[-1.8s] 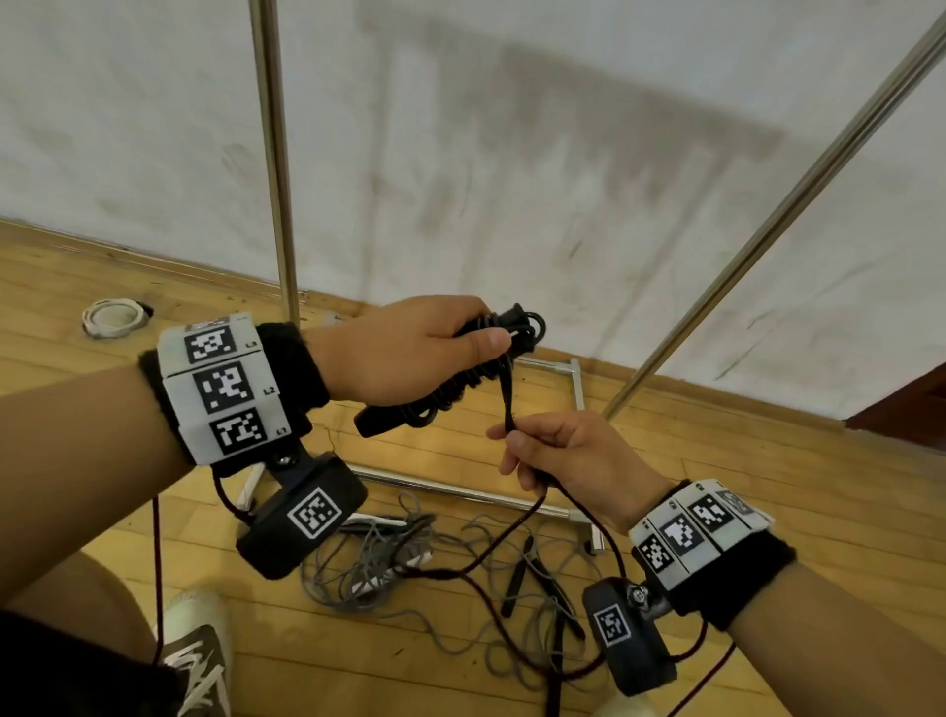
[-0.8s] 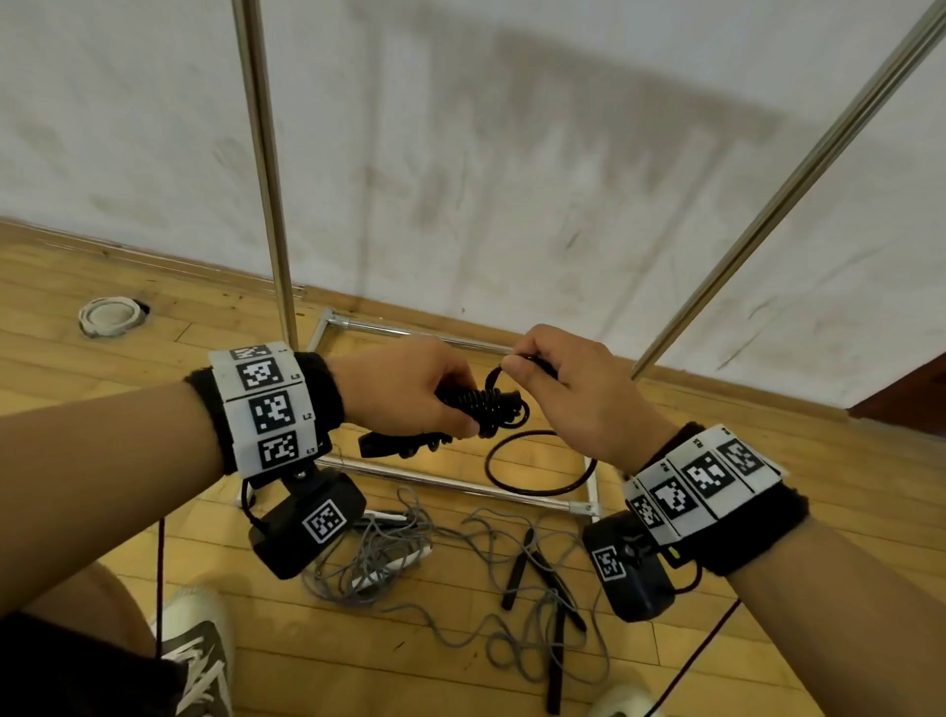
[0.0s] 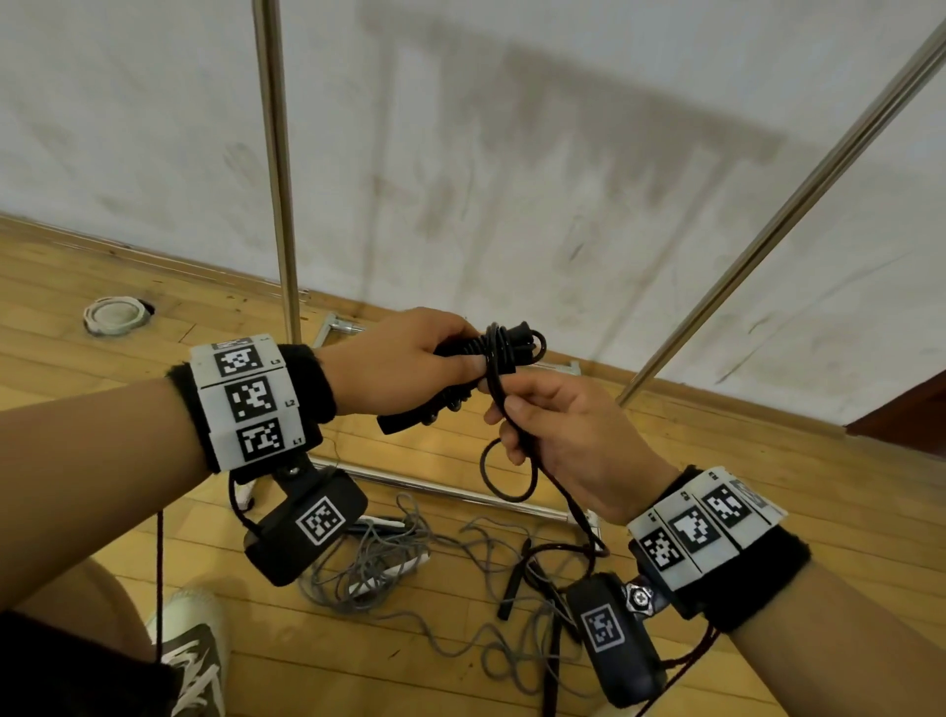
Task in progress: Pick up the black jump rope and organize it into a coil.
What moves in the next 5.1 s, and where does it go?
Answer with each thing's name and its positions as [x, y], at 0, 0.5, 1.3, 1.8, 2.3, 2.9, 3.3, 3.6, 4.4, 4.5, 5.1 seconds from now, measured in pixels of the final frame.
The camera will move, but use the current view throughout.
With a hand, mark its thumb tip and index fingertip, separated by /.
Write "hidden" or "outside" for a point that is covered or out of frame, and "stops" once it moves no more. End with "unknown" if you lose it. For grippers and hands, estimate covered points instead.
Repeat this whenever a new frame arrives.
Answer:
black jump rope: [473, 367] [483, 375] [478, 463] [468, 386] [484, 366] [430, 301] [420, 309] [417, 305] [385, 286] [382, 289] [470, 337]
left hand: [483, 356]/[486, 359] [494, 365]/[494, 355] [491, 468]/[481, 443] [489, 367]/[474, 384] [518, 368]/[497, 369] [451, 283]/[433, 305] [440, 294]/[421, 317] [439, 293]/[416, 316] [406, 270]/[389, 293] [401, 273]/[382, 294] [495, 333]/[477, 339]
right hand: [508, 403]/[484, 390] [503, 409]/[496, 461] [498, 427]/[527, 429] [496, 415]/[501, 385] [495, 424]/[483, 423] [526, 430]/[524, 421] [544, 437]/[566, 435] [568, 412]/[554, 387] [567, 423]/[576, 406] [570, 429]/[576, 399] [527, 460]/[528, 401]

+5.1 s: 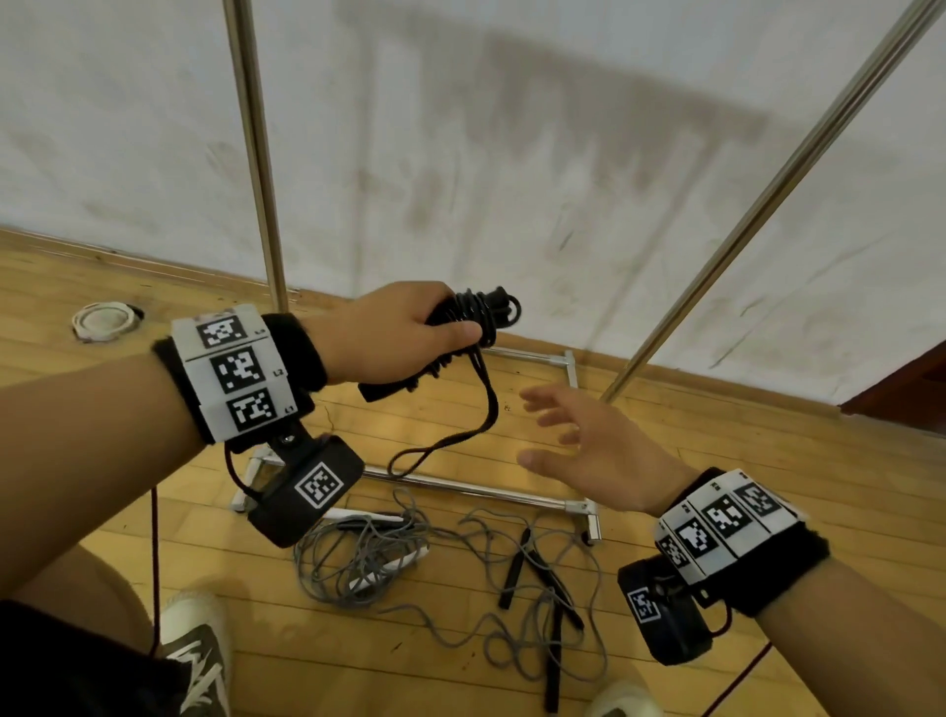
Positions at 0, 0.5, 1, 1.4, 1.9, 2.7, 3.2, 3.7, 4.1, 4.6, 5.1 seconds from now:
black jump rope: [455, 328] [437, 289] [473, 429] [468, 434] [455, 374] [468, 359] [469, 368] [464, 377] [456, 398] [458, 392] [464, 395]
left hand: [480, 323]/[462, 331] [455, 273]/[449, 290] [495, 408]/[499, 429] [484, 427]/[467, 400] [481, 348]/[480, 357] [494, 312]/[495, 339] [515, 359]/[501, 360] [508, 373]/[491, 379] [502, 398]/[480, 408] [514, 433]/[481, 417] [539, 399]/[509, 413]
right hand: [517, 449]/[517, 391] [514, 379]/[484, 392] [522, 439]/[511, 427] [489, 374]/[501, 386] [481, 364]/[485, 369] [503, 388]/[519, 397] [528, 383]/[546, 367] [549, 357]/[543, 351] [522, 388]/[514, 359] [513, 400]/[521, 378] [525, 371]/[531, 364]

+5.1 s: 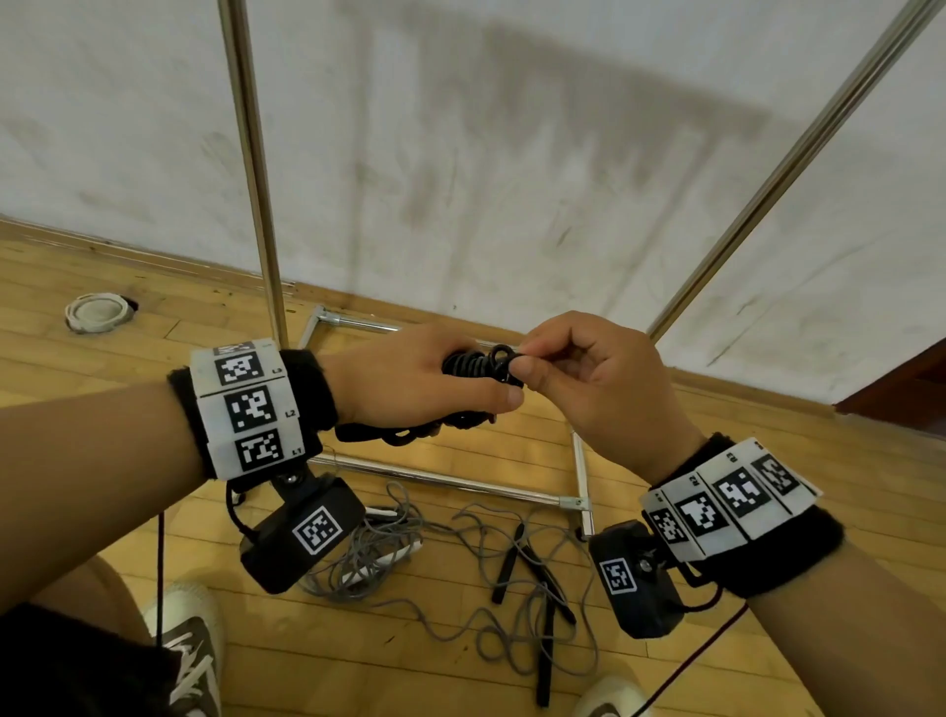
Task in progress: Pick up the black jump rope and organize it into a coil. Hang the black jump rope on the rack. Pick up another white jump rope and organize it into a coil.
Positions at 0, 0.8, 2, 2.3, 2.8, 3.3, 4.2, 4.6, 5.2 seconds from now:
black jump rope: [455, 387] [456, 412] [478, 396] [447, 419] [450, 357] [499, 257] outside outside outside
left hand: [530, 392]/[500, 406] [515, 349]/[518, 377] [493, 370]/[507, 370] [502, 350]/[492, 371] [496, 256]/[507, 254] outside outside outside [377, 501]/[373, 509]
right hand: [517, 364]/[523, 357] [519, 333]/[520, 340] [543, 295]/[545, 308] [537, 312]/[513, 302] [535, 303]/[545, 306] outside outside outside [428, 491]/[431, 492]

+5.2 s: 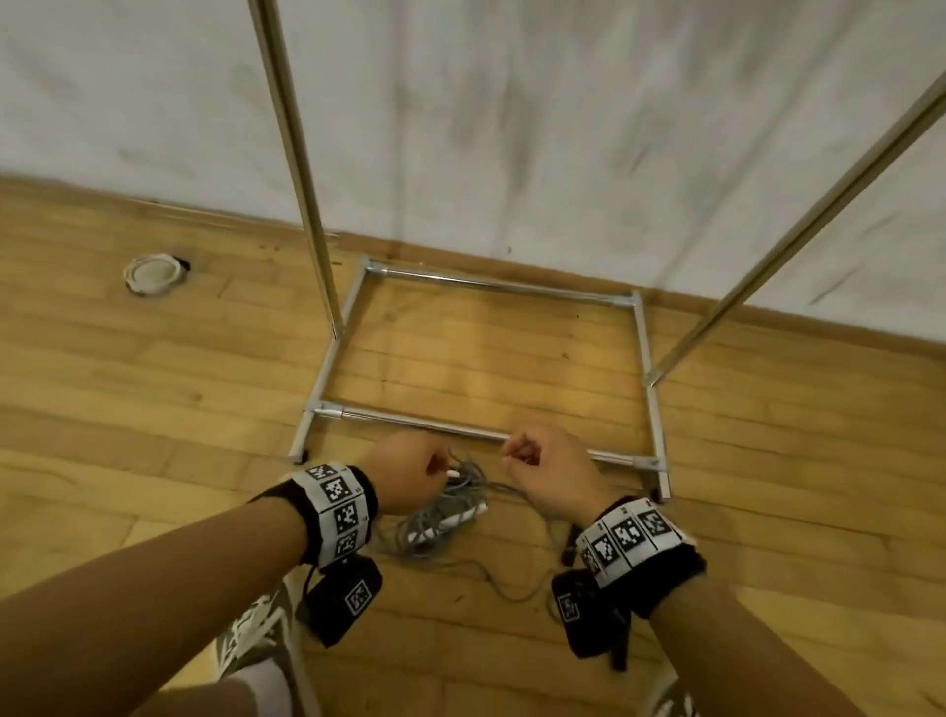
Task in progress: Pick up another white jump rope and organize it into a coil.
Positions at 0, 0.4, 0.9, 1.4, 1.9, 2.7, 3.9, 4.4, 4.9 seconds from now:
grey jump rope with white handles: [439, 514] [439, 514] [442, 495] [448, 468] [454, 521] [492, 588] [537, 471] [485, 482] [528, 481]
left hand: [442, 469]/[438, 476] [429, 463]/[429, 473] [416, 487]/[414, 487] [452, 435]/[444, 443] [505, 395]/[484, 418] [485, 350]/[480, 388] [558, 298]/[546, 324] [480, 350]/[468, 386] [548, 298]/[545, 336]
right hand: [497, 459]/[501, 461] [448, 455]/[458, 452] [488, 482]/[490, 480] [472, 473]/[481, 433] [490, 419]/[495, 407] [867, 131]/[854, 130] [620, 232]/[643, 264] [810, 129]/[799, 175] [583, 314]/[584, 317]

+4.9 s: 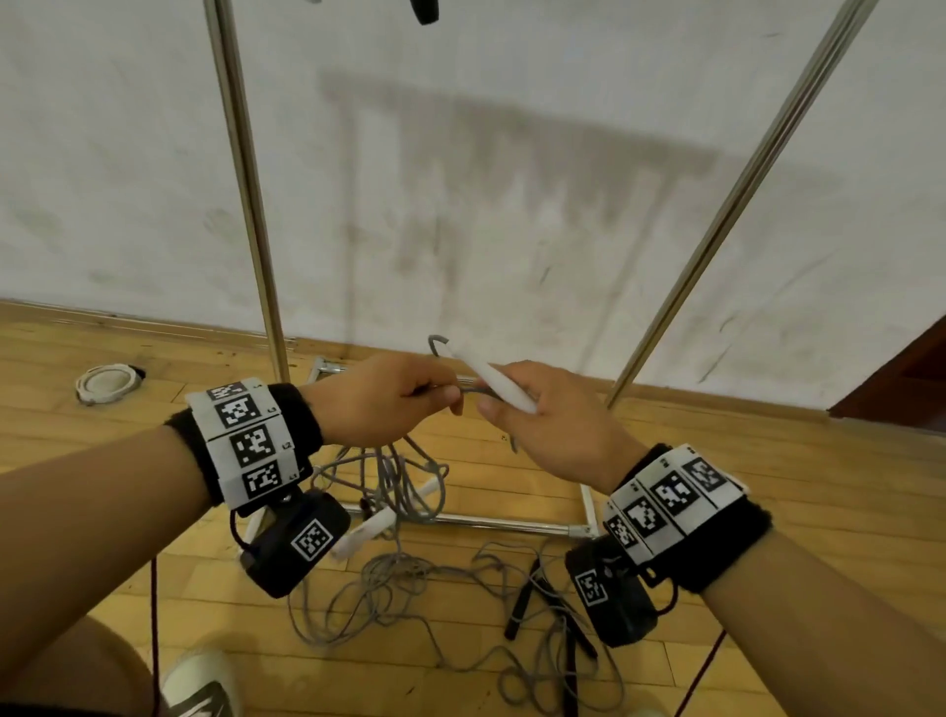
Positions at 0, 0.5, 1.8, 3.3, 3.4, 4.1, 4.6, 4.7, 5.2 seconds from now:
grey jump rope with white handles: [402, 466] [405, 475] [415, 449] [421, 462] [417, 461] [408, 454] [436, 453] [436, 453] [400, 442]
left hand: [456, 386]/[456, 413] [423, 437]/[412, 458] [408, 434]/[412, 440] [442, 441]/[445, 444] [434, 449]/[436, 450] [399, 429]/[409, 432] [450, 400]/[444, 422] [451, 396]/[441, 416] [395, 422]/[421, 424]
right hand: [479, 396]/[481, 398] [536, 300]/[546, 328] [552, 307]/[554, 333] [475, 361]/[491, 372] [495, 344]/[511, 357] [585, 321]/[601, 340] [484, 393]/[484, 386] [472, 394]/[478, 408] [500, 346]/[529, 374]

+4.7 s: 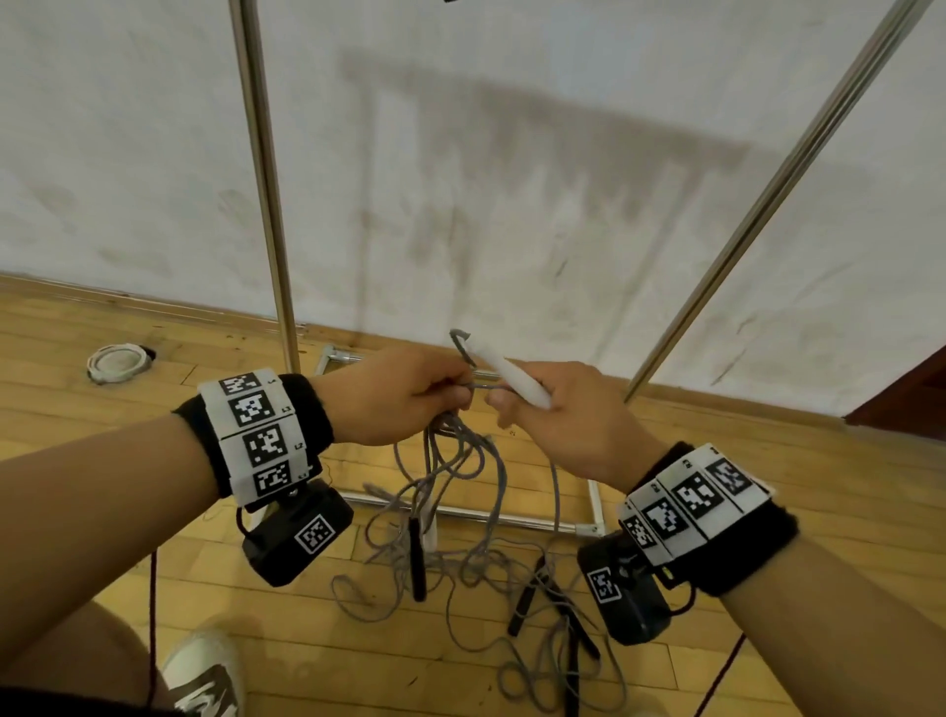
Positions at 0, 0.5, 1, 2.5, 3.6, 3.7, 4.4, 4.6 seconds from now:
grey jump rope with white handles: [451, 451] [414, 438] [390, 433] [391, 470] [411, 469] [416, 461] [426, 451] [444, 440]
left hand: [468, 392]/[457, 412] [408, 416]/[435, 420] [381, 400]/[412, 414] [444, 420]/[418, 446] [460, 397]/[440, 426] [461, 399]/[443, 423] [463, 397]/[465, 393] [466, 400]/[471, 386]
right hand: [491, 391]/[495, 406] [522, 343]/[550, 372] [620, 313]/[634, 343] [507, 383]/[511, 383] [468, 402]/[467, 415] [477, 382]/[470, 417] [512, 357]/[511, 385] [538, 339]/[539, 367]

